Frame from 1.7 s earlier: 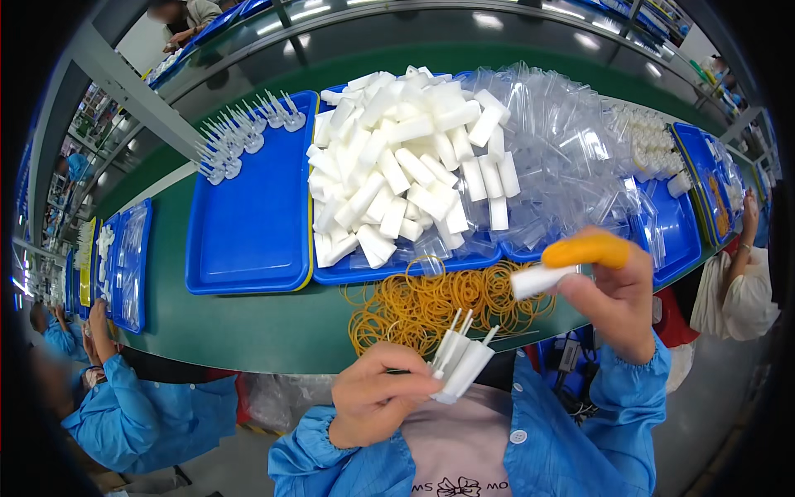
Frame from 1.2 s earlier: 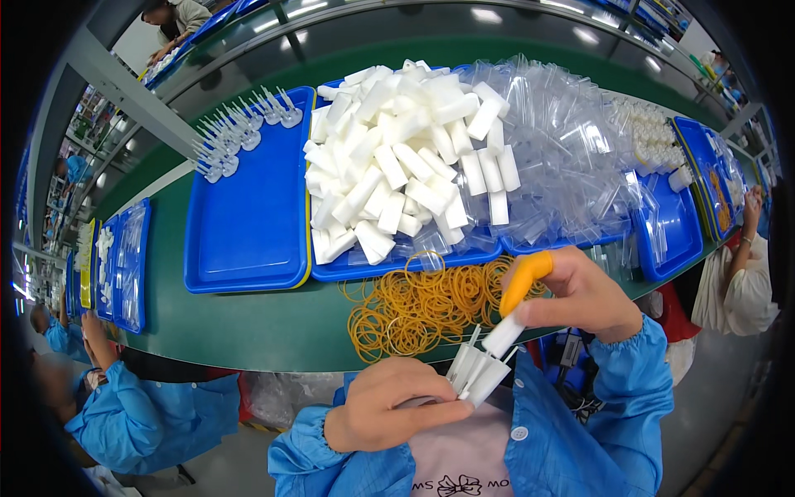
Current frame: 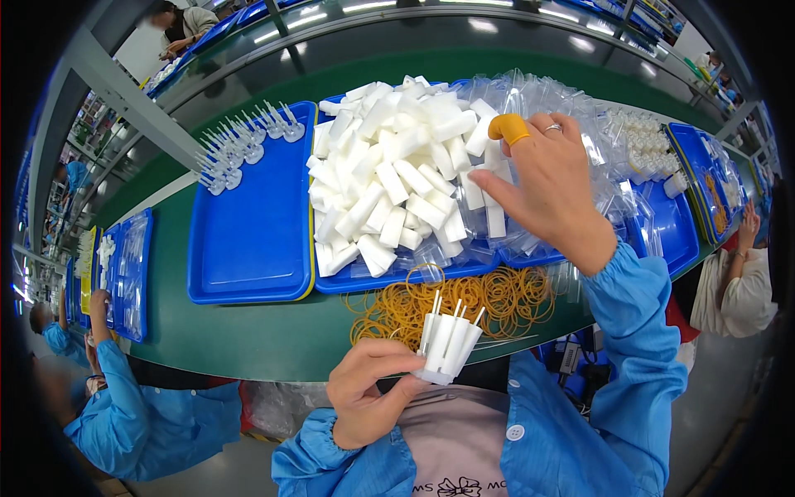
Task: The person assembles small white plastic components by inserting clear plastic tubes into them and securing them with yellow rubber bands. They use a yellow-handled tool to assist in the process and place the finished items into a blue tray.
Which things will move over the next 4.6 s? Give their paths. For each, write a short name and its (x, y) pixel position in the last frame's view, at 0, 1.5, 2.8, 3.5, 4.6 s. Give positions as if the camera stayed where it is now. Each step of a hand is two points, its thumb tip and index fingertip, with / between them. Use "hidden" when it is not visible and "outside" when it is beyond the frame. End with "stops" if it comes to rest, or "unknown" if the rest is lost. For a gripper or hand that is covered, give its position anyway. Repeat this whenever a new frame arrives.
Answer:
pronged plastic holder with white sponges: (446, 347) (468, 368) (422, 345) (458, 357) (452, 354)
white sponge wedge: (493, 153) (486, 369) hidden hidden hidden
clear plastic tube: hidden hidden hidden (558, 332) (508, 353)
left hand: (425, 376)/(417, 356) (441, 401)/(462, 394) (426, 379)/(395, 313) (448, 384)/(433, 326) (449, 380)/(453, 357)
right hand: (500, 161)/(501, 144) (492, 351)/(489, 342) (566, 275)/(582, 267) (580, 327)/(591, 291) (519, 337)/(529, 331)

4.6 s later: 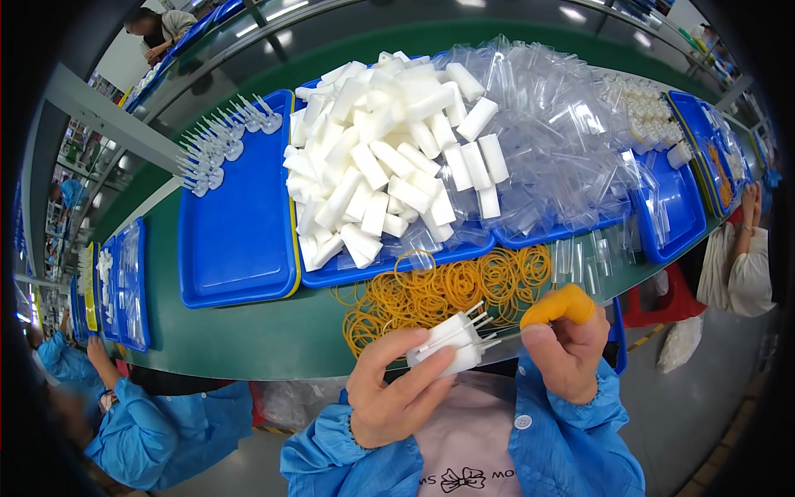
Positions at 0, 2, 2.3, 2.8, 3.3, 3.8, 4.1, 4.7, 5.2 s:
pronged plastic holder with white sponges: (447, 348) (445, 328) (441, 325) (437, 323) (486, 345) (489, 353) (491, 355) (490, 361) (488, 354)
clear plastic tube: (507, 347) (462, 340) (458, 338) hidden hidden hidden hidden hidden hidden
clear plastic tube: hidden hidden hidden hidden (579, 313) (562, 326) (559, 334) (552, 343) (546, 348)
left hand: (447, 374)/(447, 352) (430, 367)/(414, 309) (422, 362)/(408, 303) (411, 356)/(401, 298) (462, 381)/(463, 326) (464, 388)/(469, 332) (470, 393)/(472, 340) (466, 395)/(486, 347) (465, 383)/(463, 331)
right hand: (518, 329)/(529, 322) (562, 285)/(574, 258) (561, 285)/(566, 251) (576, 276)/(575, 256) (599, 313)/(592, 285) (583, 337)/(603, 266) (579, 344)/(600, 271) (562, 356)/(583, 299) (564, 357)/(572, 313)

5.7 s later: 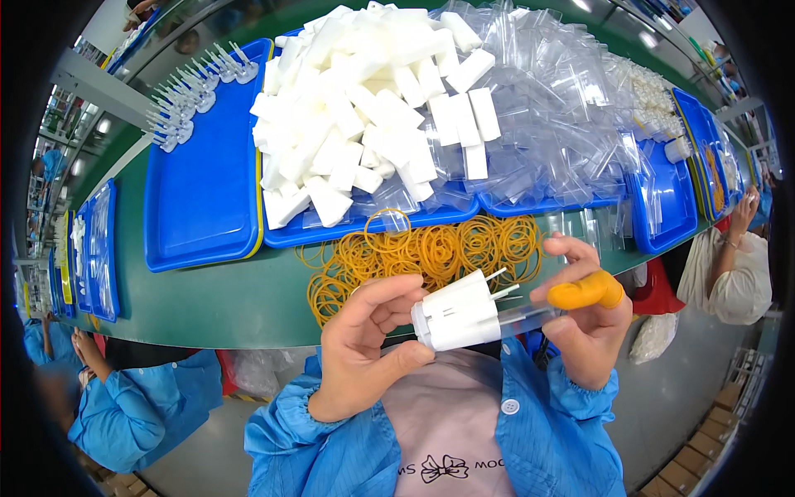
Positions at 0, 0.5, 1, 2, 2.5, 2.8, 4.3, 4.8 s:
pronged plastic holder with white sponges: (457, 314) (471, 328) (444, 309) (481, 336) (486, 333) (478, 324) (478, 323) (485, 327)
clear plastic tube: (524, 319) (494, 341) (460, 327) hidden hidden hidden hidden hidden
clear plastic tube: hidden hidden hidden (552, 312) (541, 326) (529, 317) hidden hidden
left hand: (434, 353)/(422, 291) (443, 366)/(436, 311) (415, 350)/(402, 294) (460, 374)/(456, 324) (463, 368)/(465, 323) (448, 360)/(448, 305) (454, 365)/(443, 304) (458, 364)/(453, 311)
right hand: (538, 327)/(546, 296) (513, 343)/(523, 309) (549, 237)/(564, 223) (557, 321)/(577, 265) (559, 334)/(573, 290) (551, 311)/(562, 288) (593, 302)/(600, 250) (574, 312)/(584, 253)

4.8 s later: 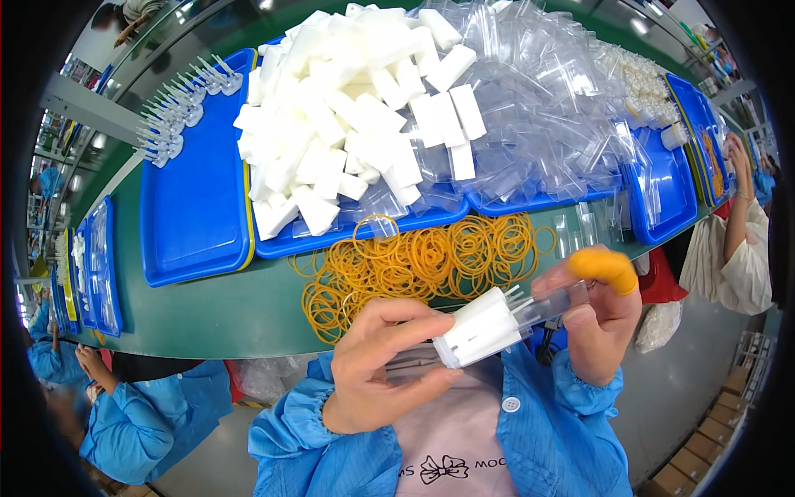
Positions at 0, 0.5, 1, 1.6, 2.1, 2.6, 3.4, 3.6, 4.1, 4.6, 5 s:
pronged plastic holder with white sponges: (478, 331) (473, 319) (472, 311) (474, 322) (464, 369) (390, 302) (364, 289) (365, 286) (450, 312) (460, 321) (450, 323)
clear plastic tube: (551, 304) (531, 294) (527, 312) (511, 350) (483, 397) hidden hidden hidden hidden hidden hidden
clear plastic tube: hidden hidden hidden hidden hidden hidden hidden hidden (557, 284) (543, 292) (552, 286)
left hand: (453, 368)/(444, 316) (450, 355)/(469, 318) (451, 346)/(449, 305) (439, 360)/(430, 308) (429, 408)/(422, 355) (344, 335)/(357, 272) (322, 314)/(336, 269) (322, 316)/(336, 265) (427, 352)/(394, 279) (448, 362)/(416, 312) (438, 364)/(408, 322)
right hand: (569, 313)/(578, 251) (543, 284)/(545, 269) (544, 309)/(546, 279) (547, 366)/(576, 326) (480, 420)/(517, 398) (538, 291)/(564, 249) (560, 246)/(572, 232) (557, 256)/(568, 221) (582, 277)/(562, 229) (550, 284)/(566, 228) (586, 283)/(585, 241)

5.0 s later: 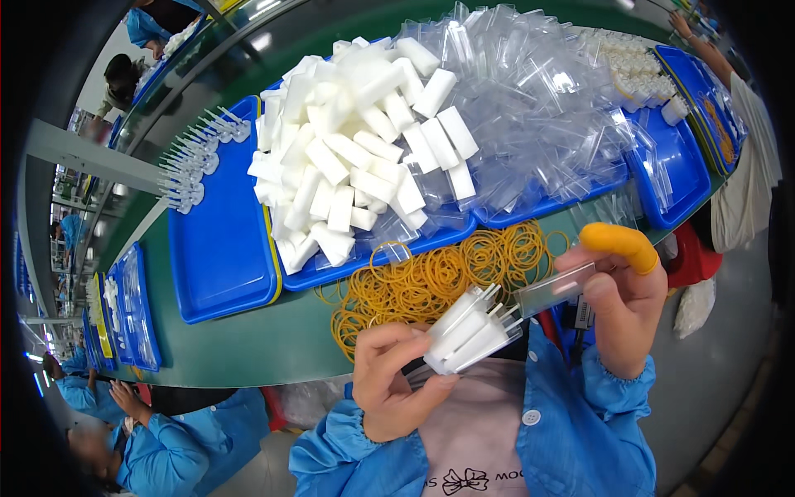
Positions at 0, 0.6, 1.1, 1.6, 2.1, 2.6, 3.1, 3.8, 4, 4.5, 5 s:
pronged plastic holder with white sponges: (466, 335) (475, 338) (482, 337) (491, 341) (489, 374) (480, 376) (425, 373) (415, 358) (464, 376) (367, 341) (365, 377)
clear plastic tube: (554, 290) (531, 312) (533, 324) (520, 331) (496, 350) (480, 348) hidden hidden hidden hidden hidden
left hand: (458, 375)/(425, 338) (466, 377)/(441, 336) (469, 380)/(468, 343) (470, 384)/(479, 348) (479, 385)/(514, 349) (468, 379)/(503, 346) (428, 387)/(464, 323) (455, 379)/(438, 331) (479, 381)/(467, 349) (396, 364)/(402, 273) (285, 399)/(423, 332)
right hand: (588, 282)/(583, 241) (563, 294)/(552, 274) (565, 312)/(559, 287) (553, 313)/(540, 293) (513, 383)/(492, 324) (480, 416)/(454, 360) (456, 410)/(439, 348) (429, 324)/(434, 306) (444, 367)/(429, 328) (441, 389)/(443, 363) (441, 392)/(442, 357)

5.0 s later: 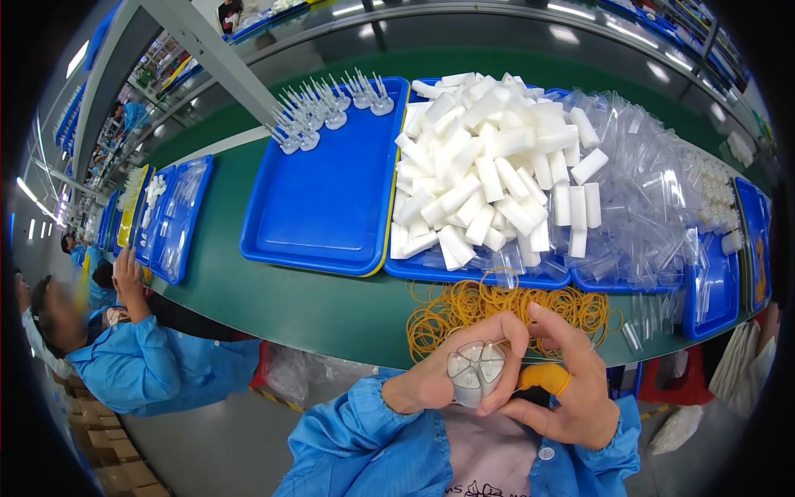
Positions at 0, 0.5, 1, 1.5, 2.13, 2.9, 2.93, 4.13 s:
pronged plastic holder with white sponges: (476, 374) (477, 369) (466, 360) (512, 383) (497, 332) (475, 320) (476, 324) (423, 359)
yellow rubber band: hidden hidden (514, 420) (506, 389) (495, 348) (475, 336) (477, 339) (454, 365)
left hand: (410, 375)/(519, 352) (429, 299)/(521, 345) (460, 394)/(508, 356) (502, 368)/(520, 305) (502, 361)/(498, 287) (460, 308)/(490, 279) (468, 320)/(492, 283) (479, 399)/(452, 338)
right hand: (504, 408)/(519, 378) (499, 419)/(510, 390) (557, 479)/(561, 450) (523, 415)/(528, 344) (549, 374)/(558, 359) (551, 371)/(558, 362) (553, 370)/(559, 360) outside/(547, 493)

